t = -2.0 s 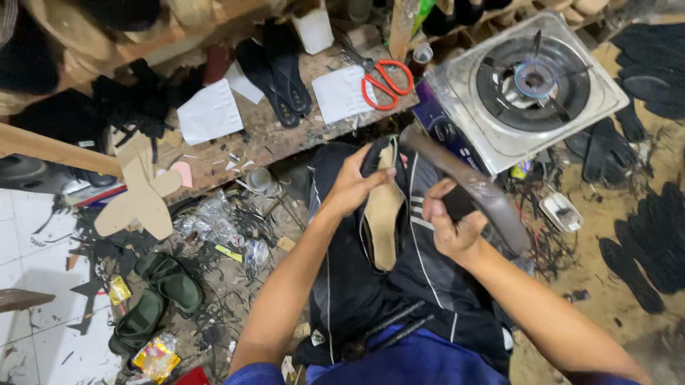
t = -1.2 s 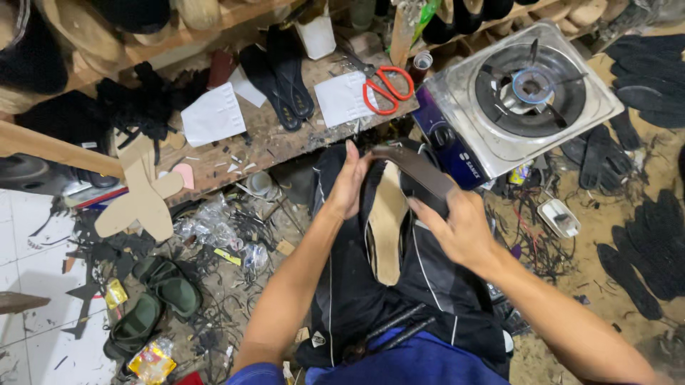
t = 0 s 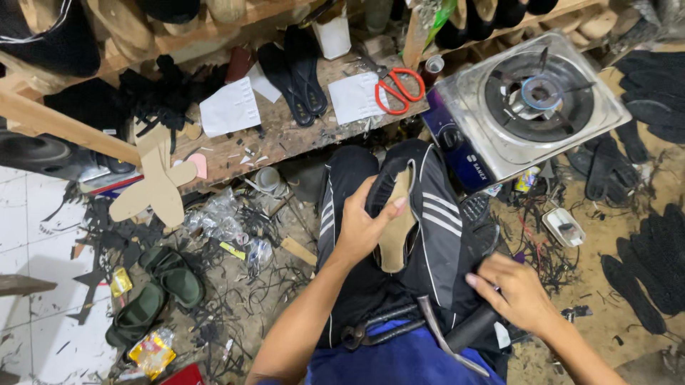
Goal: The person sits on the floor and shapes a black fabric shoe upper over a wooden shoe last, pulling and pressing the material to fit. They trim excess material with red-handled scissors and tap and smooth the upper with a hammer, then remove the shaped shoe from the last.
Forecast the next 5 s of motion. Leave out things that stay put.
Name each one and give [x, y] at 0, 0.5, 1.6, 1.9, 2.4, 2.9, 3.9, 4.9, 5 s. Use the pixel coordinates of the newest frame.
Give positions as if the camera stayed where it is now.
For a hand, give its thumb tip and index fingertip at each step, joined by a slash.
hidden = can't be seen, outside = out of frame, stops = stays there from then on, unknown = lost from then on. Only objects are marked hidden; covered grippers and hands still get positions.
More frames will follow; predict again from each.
black shoe upper on wooden last: [394, 217] [437, 211] [394, 183] [380, 186] [374, 180] [370, 147] [368, 153] [409, 165] [407, 163]
black-handled curved metal hammer: [462, 336] [488, 335] stops
dark metal lasting pincers: [381, 326] [381, 326] [381, 326] [381, 326] [381, 326] [375, 328] [397, 115] [453, 158] [441, 152]
left hand: [402, 201]/[395, 186] [388, 176]/[383, 138] [334, 161]/[326, 141] [332, 176]/[311, 155] [358, 166]/[329, 143] [370, 129]/[337, 95] [353, 130]/[347, 111] [397, 142]/[408, 115] [393, 139]/[403, 111]
right hand: [474, 282]/[480, 280] [470, 278]/[428, 233] [428, 234]/[467, 167] [431, 224]/[447, 179] [422, 223]/[431, 195] [374, 328]/[371, 311] [371, 139]/[386, 118] [437, 189]/[426, 180] [446, 180]/[443, 160]

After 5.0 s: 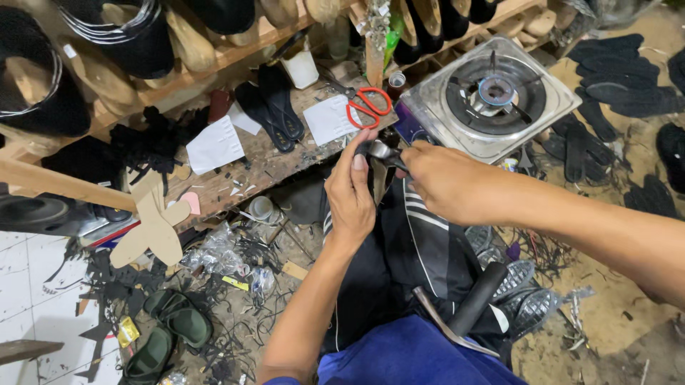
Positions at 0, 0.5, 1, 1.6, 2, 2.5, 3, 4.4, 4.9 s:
black shoe upper on wooden last: [376, 174] [363, 183] [357, 191] [354, 196] [351, 197] [350, 200] [345, 208] [381, 234] [383, 244]
black-handled curved metal hammer: [469, 311] [469, 311] [469, 311] [469, 311] [469, 311] [469, 311] [469, 311] [529, 202] [478, 202]
dark metal lasting pincers: [396, 159] [379, 165] [402, 168] [375, 193] [371, 204] [360, 222] [349, 234] [367, 322] [367, 322]
left hand: [359, 155]/[364, 129] [346, 161]/[354, 140] [340, 179]/[336, 135] [336, 188]/[329, 140] [334, 195]/[328, 145] [332, 198]/[329, 159] [324, 207]/[321, 174] [352, 161]/[391, 177] [352, 171]/[390, 187]
right hand: [416, 184]/[410, 167] [403, 185]/[401, 170] [408, 196]/[400, 183] [380, 213]/[388, 198] [371, 226]/[376, 213] [361, 235]/[366, 220] [347, 246]/[360, 235] [496, 233]/[510, 212] [453, 228]/[447, 222]

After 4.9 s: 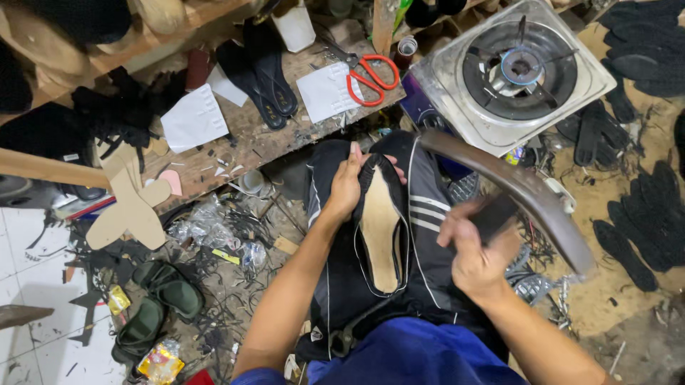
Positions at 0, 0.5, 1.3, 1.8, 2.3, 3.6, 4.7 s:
black shoe upper on wooden last: [381, 225] [380, 227] [379, 226] [377, 224] [341, 186] [344, 181] [364, 176]
black-handled curved metal hammer: [501, 203] [417, 182] [407, 194] [417, 211] [463, 181] [458, 311] [450, 325]
left hand: [351, 145]/[392, 164] [357, 141]/[384, 152] [358, 139]/[389, 153] [355, 142]/[383, 154] [347, 186]/[335, 146] [318, 170]/[326, 137] [362, 189]/[354, 155]
right hand: [462, 221]/[455, 212] [410, 206]/[421, 182] [404, 206]/[424, 187] [406, 220]/[416, 201] [452, 205]/[442, 201] [469, 248]/[468, 226] [393, 269]/[389, 271]

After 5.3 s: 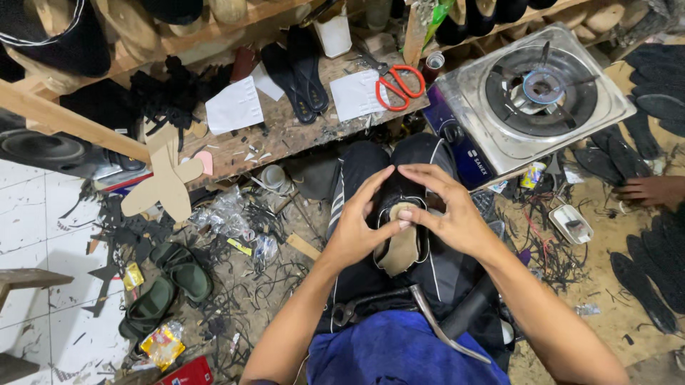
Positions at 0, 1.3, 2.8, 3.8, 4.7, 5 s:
black shoe upper on wooden last: [400, 225] [402, 228] [402, 237] stops
left hand: [409, 222]/[394, 164] [405, 215]/[398, 165] [408, 224]/[404, 178] [400, 213]/[399, 177] [404, 213]/[401, 181] [405, 217]/[402, 187]
right hand: [401, 214]/[398, 170] [411, 206]/[408, 171] [414, 210]/[417, 189] [407, 209]/[405, 196] [397, 196]/[390, 182] [397, 202]/[385, 187]

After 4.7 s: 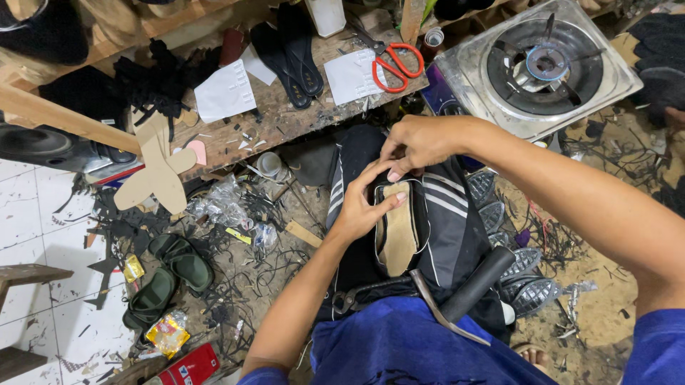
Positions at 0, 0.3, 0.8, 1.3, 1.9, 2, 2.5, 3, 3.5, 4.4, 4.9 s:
black shoe upper on wooden last: [400, 225] [400, 227] [395, 162] [396, 206] [383, 165] [387, 165] [389, 161] [389, 161] [391, 159] [395, 157] [398, 156]
dark metal lasting pincers: [370, 292] [370, 292] [370, 292] [370, 292] [355, 306] [357, 307] [396, 235] [419, 187] [428, 184] [391, 198] [393, 197]
left hand: [403, 197]/[399, 165] [404, 201]/[400, 171] [407, 182]/[380, 118] [406, 236]/[389, 189] [349, 192]/[337, 176] [351, 191]/[350, 171] [366, 179]/[365, 155] [366, 184]/[366, 158] [362, 190]/[365, 161] [365, 185]/[369, 159] [377, 174]/[371, 144]
right hand: [395, 180]/[387, 166] [395, 186]/[382, 171] [403, 199]/[409, 130] [401, 227]/[405, 188] [375, 321]/[373, 296] [370, 326]/[365, 295] [398, 227]/[387, 231] [406, 196]/[410, 189] [412, 194]/[417, 191] [392, 215]/[399, 206] [402, 211]/[404, 199]

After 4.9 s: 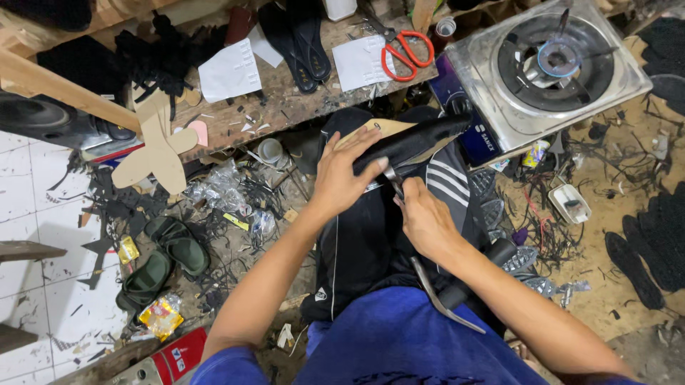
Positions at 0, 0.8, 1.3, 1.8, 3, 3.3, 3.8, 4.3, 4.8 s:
black shoe upper on wooden last: [405, 148] [404, 144] [405, 140] [405, 141] [406, 149] [400, 148] [401, 143] [399, 140] [383, 141]
black-handled curved metal hammer: [458, 291] [458, 291] [458, 291] [458, 291] [497, 322] [572, 178] [450, 163] [422, 164] [460, 260]
dark metal lasting pincers: [398, 188] [428, 167] [434, 167] [441, 169] [409, 279] stops
left hand: [382, 165]/[378, 134] [403, 154]/[408, 118] [411, 149]/[416, 118] [417, 145]/[422, 117] [401, 173]/[408, 121] [400, 160]/[409, 126] [409, 158]/[399, 110] [367, 159]/[359, 127] [357, 152]/[336, 110]
right hand: [405, 203]/[408, 191] [441, 187]/[443, 176] [448, 191]/[446, 175] [437, 186]/[441, 180] [514, 324]/[486, 302] [520, 196]/[533, 176] [430, 174]/[439, 154] [407, 180]/[415, 168] [463, 261]/[454, 247]

